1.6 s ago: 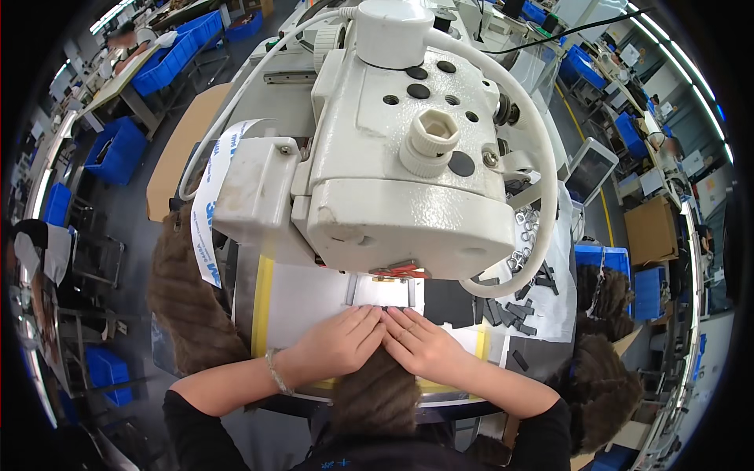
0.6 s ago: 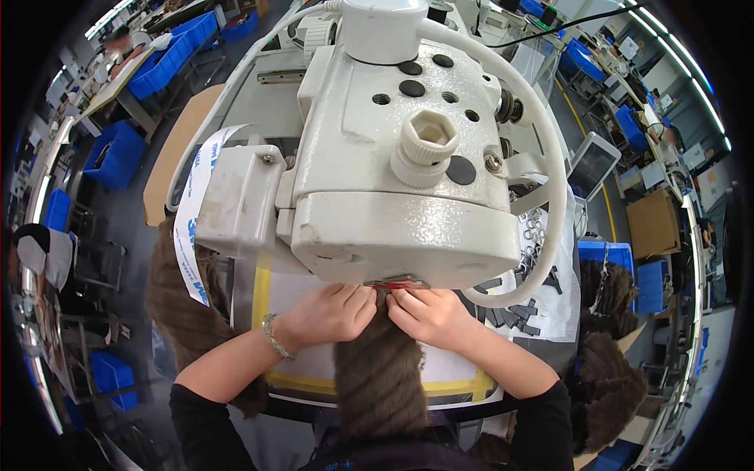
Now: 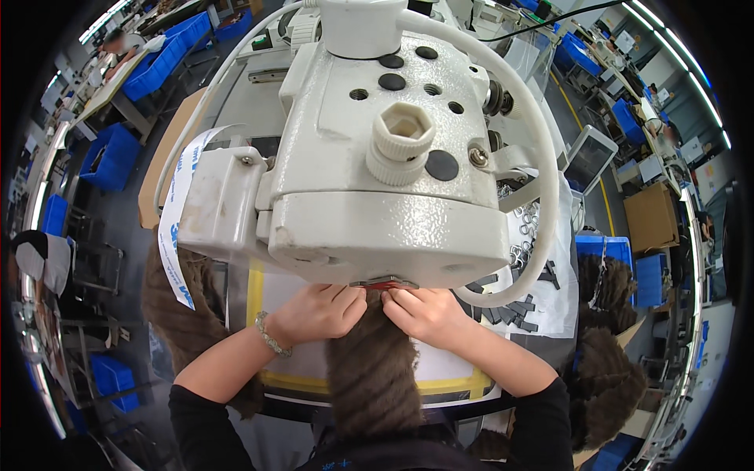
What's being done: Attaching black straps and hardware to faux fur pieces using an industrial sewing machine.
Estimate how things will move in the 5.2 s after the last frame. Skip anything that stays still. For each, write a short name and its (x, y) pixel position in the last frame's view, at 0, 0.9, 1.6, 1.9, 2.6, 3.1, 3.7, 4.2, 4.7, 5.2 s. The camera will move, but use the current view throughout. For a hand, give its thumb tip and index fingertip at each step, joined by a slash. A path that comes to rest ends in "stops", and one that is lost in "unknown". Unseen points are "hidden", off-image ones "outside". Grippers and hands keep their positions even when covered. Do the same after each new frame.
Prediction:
left hand: (348, 299)/(350, 300) (343, 302)/(346, 295) (342, 301)/(343, 295) (342, 300)/(353, 283) (335, 296)/(350, 276) (342, 297)/(350, 279) (346, 309)/(350, 300) (343, 304)/(353, 293) stops
right hand: (400, 303)/(394, 300) (403, 309)/(387, 285) (403, 307)/(394, 294) (396, 299)/(395, 285) (399, 302)/(392, 295) (409, 302)/(391, 277) (407, 301)/(392, 283) (403, 302)/(387, 284) (398, 292)/(391, 283) (399, 300)/(400, 280)

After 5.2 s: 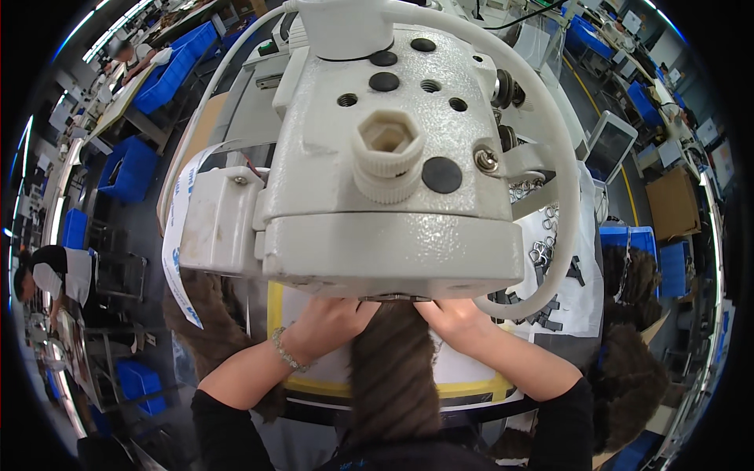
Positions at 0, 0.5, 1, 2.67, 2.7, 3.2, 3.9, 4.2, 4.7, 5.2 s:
short black strap tab: hidden hidden hidden hidden hidden hidden (406, 385) (409, 372) (408, 373) (403, 353)
metal D-ring: hidden hidden hidden hidden hidden (535, 246) (419, 348) (412, 346) (407, 353) (403, 345)
left hand: (363, 302)/(371, 293) (361, 326)/(374, 311) (394, 332)/(409, 303) (397, 370)/(407, 364) (395, 369)/(404, 363) (362, 380)/(368, 379) (391, 400)/(395, 403) (396, 396)/(403, 390) (391, 403)/(401, 397) (390, 379)/(395, 372)
right hand: (420, 302)/(421, 281) (421, 359)/(404, 336) (420, 362)/(411, 334) (440, 339)/(446, 331) (453, 319)/(460, 311) (532, 253)/(532, 245) (421, 357)/(420, 346) (416, 348)/(419, 339) (409, 360)/(412, 343) (411, 354)/(399, 348)

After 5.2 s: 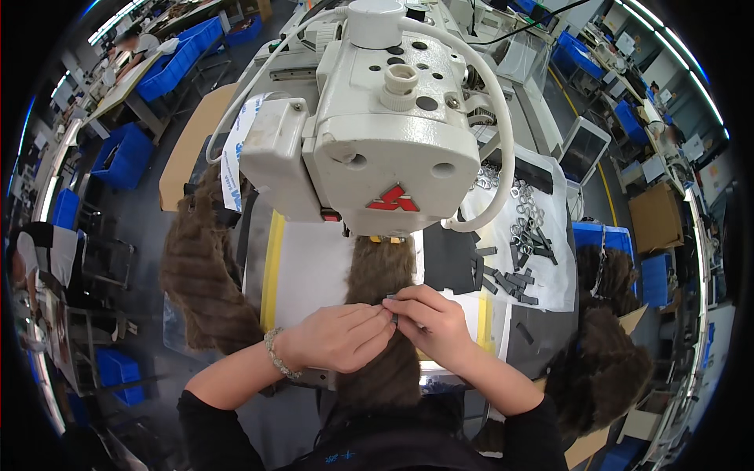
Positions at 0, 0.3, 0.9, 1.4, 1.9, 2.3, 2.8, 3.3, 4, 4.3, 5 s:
brown faux fur strip: (379, 318) (379, 325) (384, 326) (385, 329) (384, 333) (385, 330) (386, 328) (382, 330) stops
short black strap tab: (392, 309) (403, 245) (404, 245) hidden hidden hidden hidden hidden hidden hidden hidden
metal D-ring: (392, 301) (400, 250) (397, 248) (392, 246) (391, 257) (393, 245) (387, 248) stops
left hand: (380, 333)/(386, 324) (371, 287)/(373, 258) (385, 282)/(383, 245) (377, 285)/(379, 256) (385, 272)/(379, 246) (380, 273)/(380, 245) (373, 276)/(379, 246) (378, 268)/(378, 244) stops
right hand: (399, 314)/(389, 303) (403, 253)/(409, 248) (406, 261)/(408, 251) (406, 253)/(401, 240) (408, 267)/(402, 256) (410, 250)/(407, 239) (400, 250)/(401, 237) (403, 259)/(401, 252) (399, 247)/(398, 235) (399, 250)/(397, 240) (405, 253)/(400, 241)

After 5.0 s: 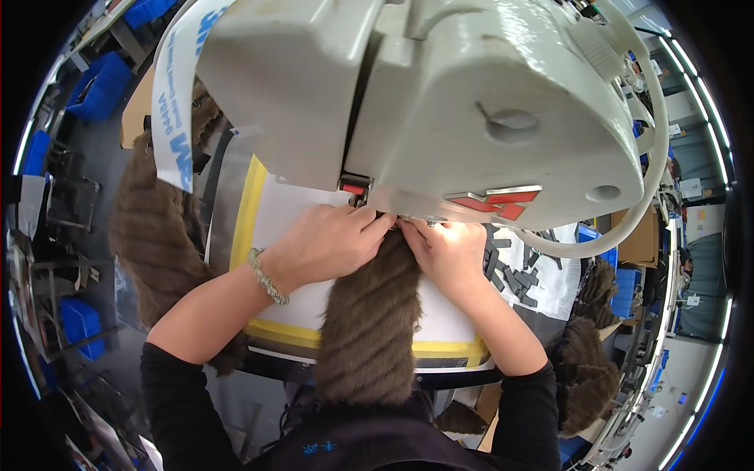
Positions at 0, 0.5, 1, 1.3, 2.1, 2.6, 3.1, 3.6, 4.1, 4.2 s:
left hand: (376, 236)/(384, 215) (371, 237)/(381, 221) (373, 237)/(383, 222) (366, 250)/(384, 230) (361, 253)/(382, 225) (362, 250)/(384, 221) (372, 254)/(379, 212) (369, 261)/(383, 216) (358, 326)/(337, 256) (366, 354)/(352, 282)
right hand: (409, 226)/(407, 212) (403, 222)/(401, 212) (403, 224)/(407, 211) (409, 228)/(410, 216) (415, 229)/(414, 220) (412, 225)/(418, 224) (407, 232)/(422, 223) (405, 242)/(420, 241) (415, 306)/(405, 280) (395, 340)/(391, 299)

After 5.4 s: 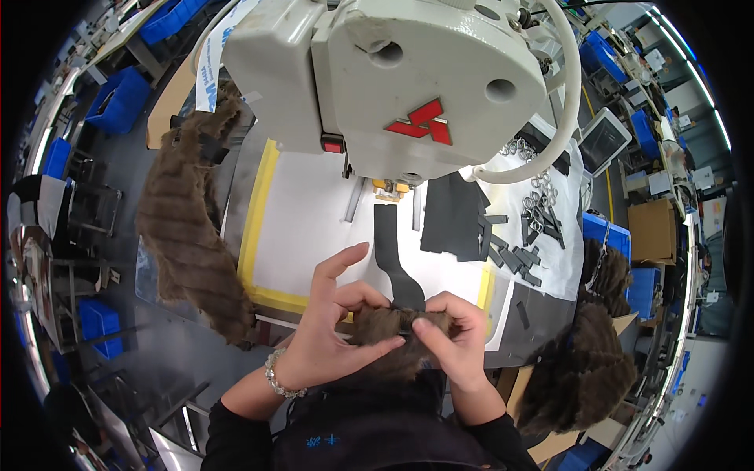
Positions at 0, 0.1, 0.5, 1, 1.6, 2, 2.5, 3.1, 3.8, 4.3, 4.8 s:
brown faux fur strip: (395, 347) (395, 346) (394, 350) (390, 349) (390, 343) (397, 346) (397, 349) (394, 360) (398, 364) (391, 361) (399, 361)
metal D-ring: (403, 338) (404, 339) (398, 348) (398, 345) (397, 337) (397, 341) hidden hidden hidden (396, 358) (405, 354)
long black strap: (391, 259) (394, 259) (383, 270) (387, 263) (386, 255) (420, 257) (413, 262) (427, 274) (420, 277) (407, 274) (401, 271)
left hand: (396, 342)/(383, 308) (398, 344)/(386, 311) (395, 309)/(370, 232) (393, 307)/(370, 234) (385, 304)/(372, 247) (392, 348)/(401, 318) (393, 355)/(396, 330) (378, 351)/(389, 342) (389, 364)/(392, 348) (389, 360)/(392, 330) (392, 361)/(401, 345)
right hand: (413, 321)/(414, 316) (416, 315)/(414, 316) (415, 311)/(405, 321) (415, 304)/(404, 325) (409, 295)/(403, 320) (414, 309)/(403, 320) (413, 316)/(403, 326) (402, 354)/(399, 341) (403, 351)/(406, 345) (408, 344)/(413, 336) (408, 338)/(425, 325)

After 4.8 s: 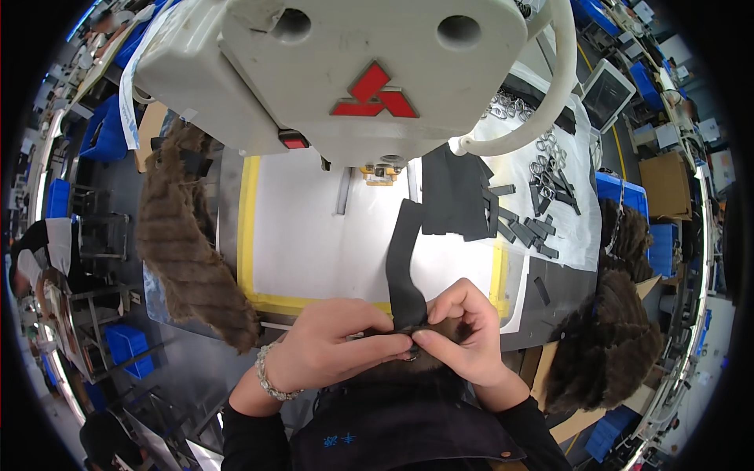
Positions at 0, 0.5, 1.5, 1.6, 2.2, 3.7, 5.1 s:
brown faux fur strip: (406, 359) (405, 357) (409, 353) (409, 353) (409, 351) (400, 370) (399, 375)
long black strap: (401, 263) (405, 263) (411, 265) (411, 265) (413, 265) (394, 273) (397, 291)
left hand: (401, 359)/(407, 344) (395, 353)/(403, 326) (390, 368)/(394, 341) (388, 366)/(393, 341) (383, 355)/(390, 329) (380, 369)/(389, 353) (361, 372)/(388, 369)
right hand: (416, 333)/(432, 318) (416, 331)/(444, 310) (407, 331)/(441, 322) (408, 330)/(441, 322) (413, 335)/(443, 308) (412, 359)/(407, 349) (416, 369)/(409, 362)

